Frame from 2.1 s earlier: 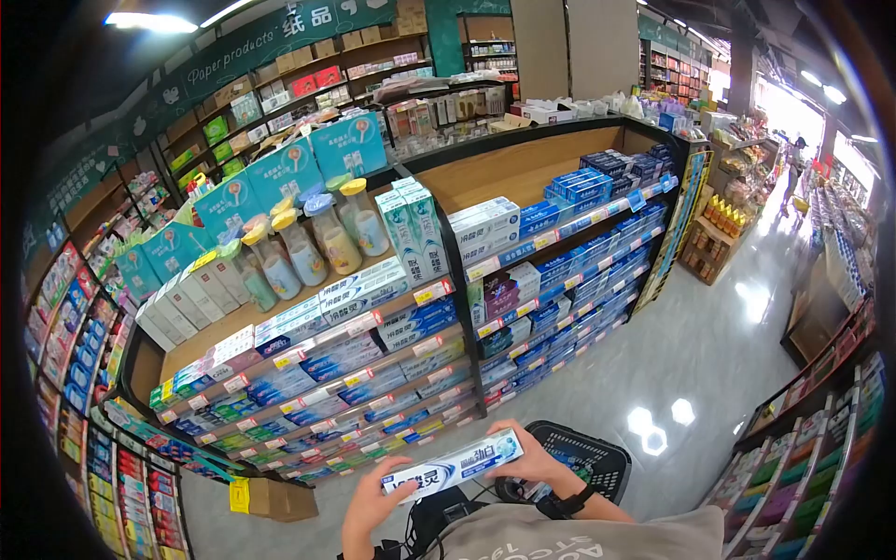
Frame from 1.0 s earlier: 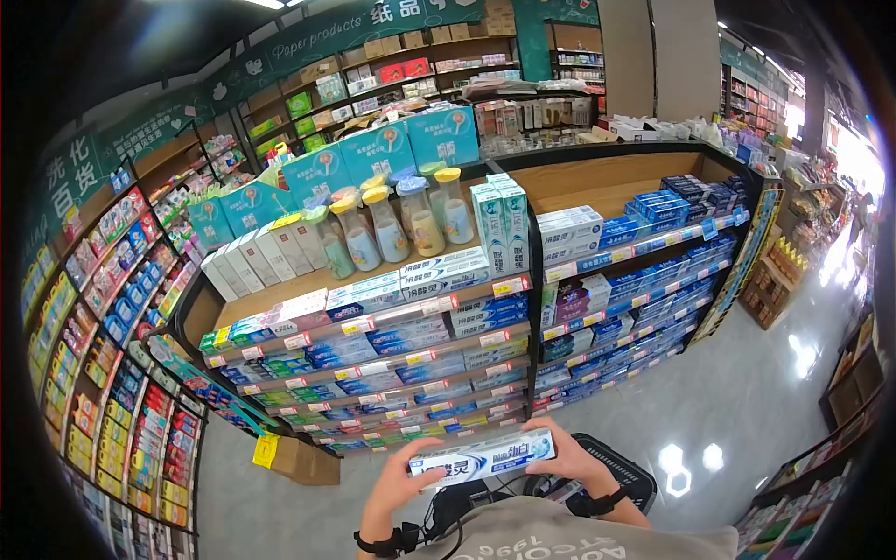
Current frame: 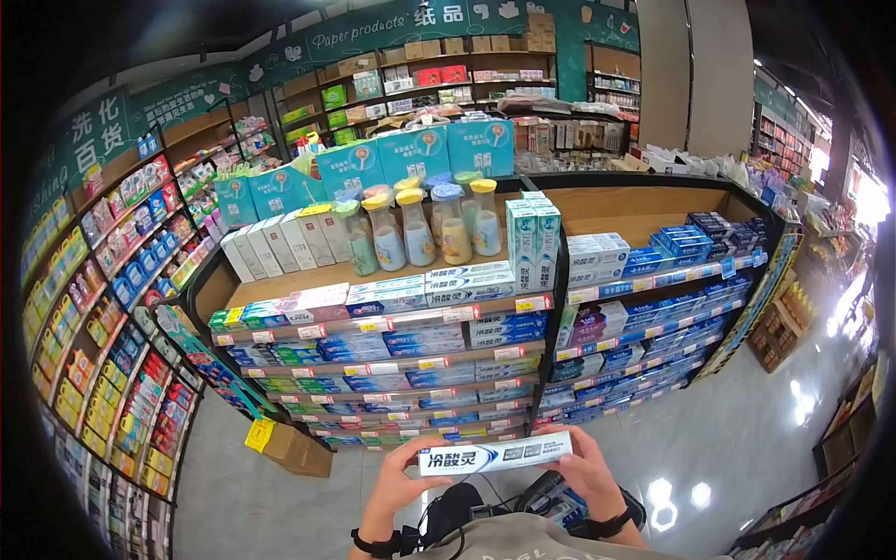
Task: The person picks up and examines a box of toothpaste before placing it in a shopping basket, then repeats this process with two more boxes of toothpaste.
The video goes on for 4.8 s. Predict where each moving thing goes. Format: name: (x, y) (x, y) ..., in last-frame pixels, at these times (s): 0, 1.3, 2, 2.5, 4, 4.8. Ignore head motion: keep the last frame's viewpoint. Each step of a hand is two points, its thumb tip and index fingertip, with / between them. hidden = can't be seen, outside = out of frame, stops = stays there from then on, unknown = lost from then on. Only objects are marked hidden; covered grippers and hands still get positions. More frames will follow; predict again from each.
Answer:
white Lengsuanling toothpaste box: (494, 454) (539, 469) (547, 470) (478, 459) (459, 263) (468, 269)
left hand: (452, 480)/(445, 444) (488, 491)/(494, 456) (502, 485)/(508, 448) (433, 483)/(424, 452) (424, 266)/(420, 257) (434, 279)/(434, 264)
right hand: (562, 457)/(551, 430) (577, 493)/(581, 441) (581, 492)/(591, 453) (534, 471)/(529, 431) (562, 445)/(556, 430) (575, 444)/(566, 439)

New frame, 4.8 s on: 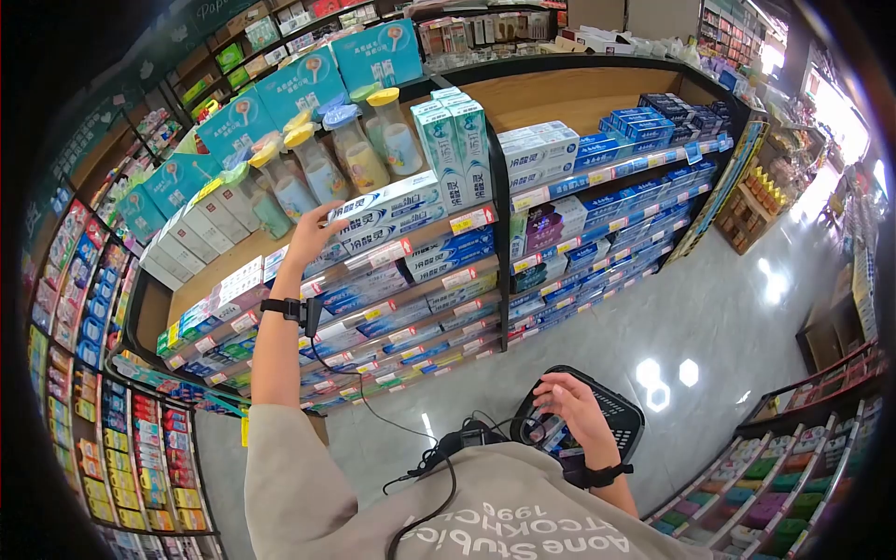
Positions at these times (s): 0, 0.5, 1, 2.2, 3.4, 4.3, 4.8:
blue and white Crest toothpaste box: hidden hidden hidden (579, 431) (562, 410) (392, 453) (208, 502)
left hand: (346, 224)/(343, 205) (351, 234)/(345, 202) (355, 237)/(347, 205) (454, 464)/(453, 461) (490, 392)/(490, 394) (351, 468)/(354, 449) (230, 506)/(218, 486)
right hand: (556, 388)/(544, 380) (554, 389)/(542, 381) (555, 388)/(541, 381) (563, 439)/(564, 440) (560, 413)/(561, 411) (424, 465)/(408, 445) (336, 523)/(328, 506)

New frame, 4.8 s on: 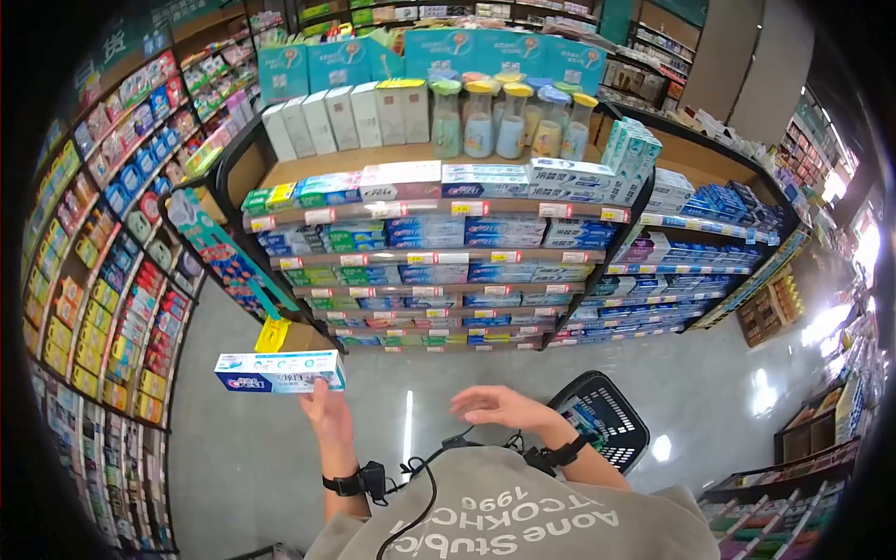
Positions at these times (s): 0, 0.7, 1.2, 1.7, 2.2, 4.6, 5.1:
blue and white Crest toothpaste box: (280, 372) (359, 411) (422, 414) (395, 425) (317, 541) (502, 393) (545, 381)
left hand: (319, 382)/(302, 357) (389, 443)/(370, 409) (334, 424)/(349, 371) (313, 444)/(316, 399) outside/(218, 537) (477, 411)/(466, 389) (522, 400)/(502, 374)
right hand: (470, 418)/(455, 402) (404, 420)/(398, 401) (469, 398)/(469, 385) (437, 395)/(426, 369) (371, 544)/(300, 449) (538, 370)/(522, 374) (586, 387)/(560, 362)

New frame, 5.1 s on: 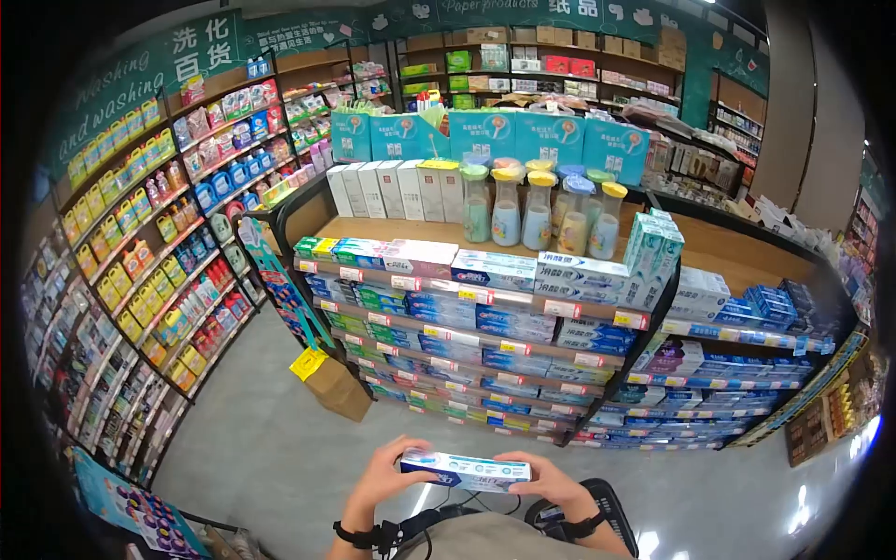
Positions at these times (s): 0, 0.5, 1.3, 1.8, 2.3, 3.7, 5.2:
blue and white Crest toothpaste box: (466, 472) (440, 438) (405, 386) (386, 375) (413, 378) (399, 379) (395, 376)

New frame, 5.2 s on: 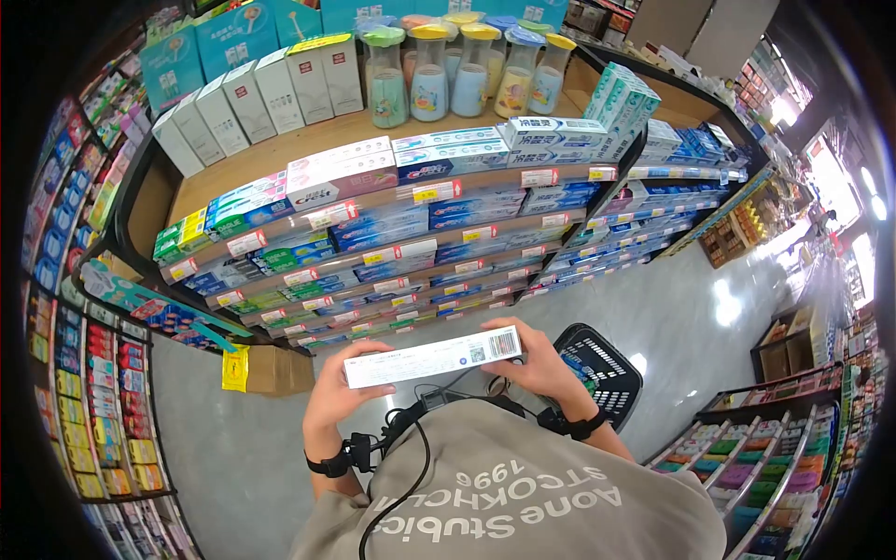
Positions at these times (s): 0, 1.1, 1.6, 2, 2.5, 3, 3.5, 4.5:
blue and white Crest toothpaste box: (433, 357) (436, 338) (424, 348) (427, 351) (423, 355) (423, 348) (426, 360) (427, 349)
left hand: (395, 393)/(389, 352) (400, 363)/(384, 314) (393, 382)/(353, 313) (389, 376)/(370, 331) (389, 378)/(368, 339) (388, 373)/(369, 333) (386, 382)/(372, 350) (375, 366)/(359, 331)
right hand: (486, 366)/(485, 331) (491, 352)/(491, 304) (478, 357)/(479, 311) (477, 373)/(480, 333) (471, 376)/(476, 344) (473, 371)/(475, 334) (475, 380)/(472, 321) (485, 360)/(479, 338)

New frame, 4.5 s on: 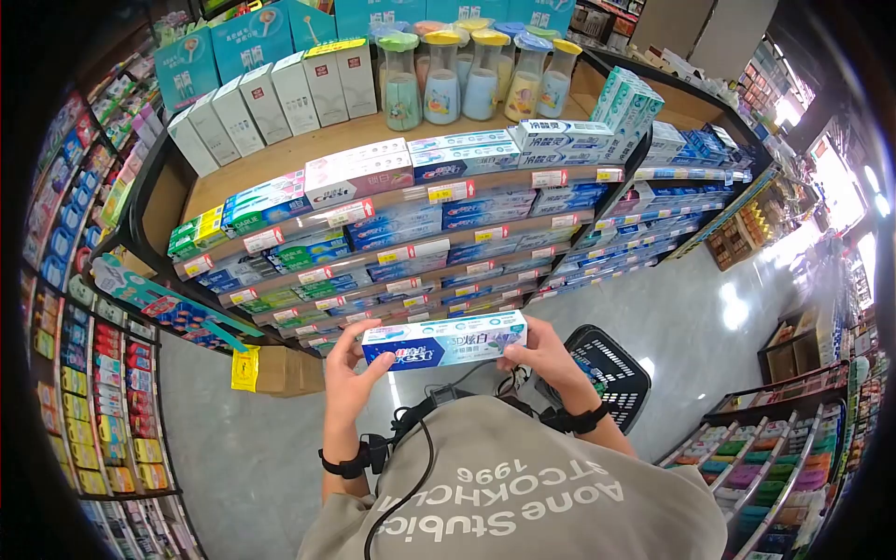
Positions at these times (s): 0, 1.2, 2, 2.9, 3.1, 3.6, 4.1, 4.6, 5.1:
blue and white Crest toothpaste box: (444, 340) (453, 340) (449, 339) (515, 282) (505, 177) (483, 138) (489, 136) (477, 137) (475, 136)
left hand: (393, 356)/(378, 322) (404, 349)/(394, 324) (400, 351)/(394, 329) (489, 308)/(496, 263) (477, 207)/(481, 163) (459, 153)/(468, 121) (472, 152)/(481, 118) (437, 143)/(436, 124) (432, 149)/(434, 130)
right hand: (501, 350)/(494, 330) (503, 346)/(501, 322) (501, 334)/(496, 325) (565, 296)/(556, 278) (584, 293)/(574, 276) (564, 301)/(553, 292) (562, 295)/(551, 288) (568, 298)/(557, 293) (561, 299)/(551, 293)

